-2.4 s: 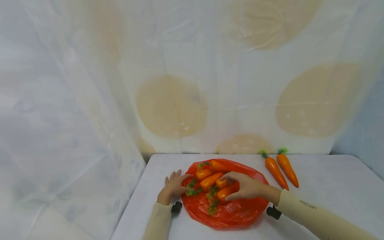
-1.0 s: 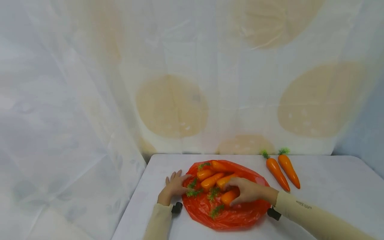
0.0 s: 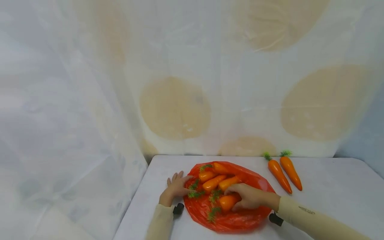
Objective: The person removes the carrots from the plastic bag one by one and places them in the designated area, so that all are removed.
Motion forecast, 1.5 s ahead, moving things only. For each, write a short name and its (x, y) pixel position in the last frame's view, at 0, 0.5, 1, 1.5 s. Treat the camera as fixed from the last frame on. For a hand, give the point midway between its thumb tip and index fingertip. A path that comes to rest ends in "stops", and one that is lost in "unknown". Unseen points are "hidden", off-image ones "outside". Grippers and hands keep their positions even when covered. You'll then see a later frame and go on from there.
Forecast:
orange carrot with green top: (230, 201) (226, 196) (228, 187) (232, 179)
right hand: (228, 203) (222, 197) (225, 189) (230, 181)

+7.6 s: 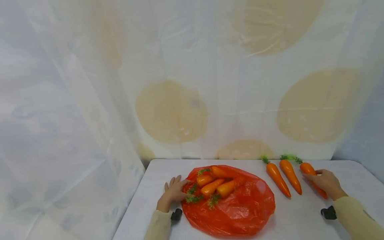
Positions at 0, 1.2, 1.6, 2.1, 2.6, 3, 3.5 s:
right hand: (311, 176) (310, 175) (311, 175) (311, 170) (301, 164) (289, 162) unknown

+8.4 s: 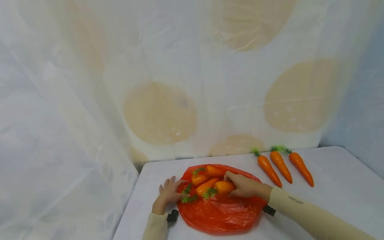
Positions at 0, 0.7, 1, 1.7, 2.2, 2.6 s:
orange carrot with green top: (226, 187) (221, 171) (222, 159) (230, 153) (235, 154) hidden
right hand: (226, 189) (217, 175) (218, 163) (225, 152) (232, 153) unknown

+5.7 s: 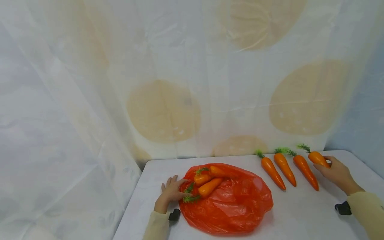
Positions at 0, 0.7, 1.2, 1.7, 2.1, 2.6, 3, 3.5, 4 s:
orange carrot with green top: (320, 161) (323, 169) stops
right hand: (322, 162) (325, 171) (324, 174) (325, 174) (325, 169) (320, 162) (310, 156) (294, 155) (281, 158)

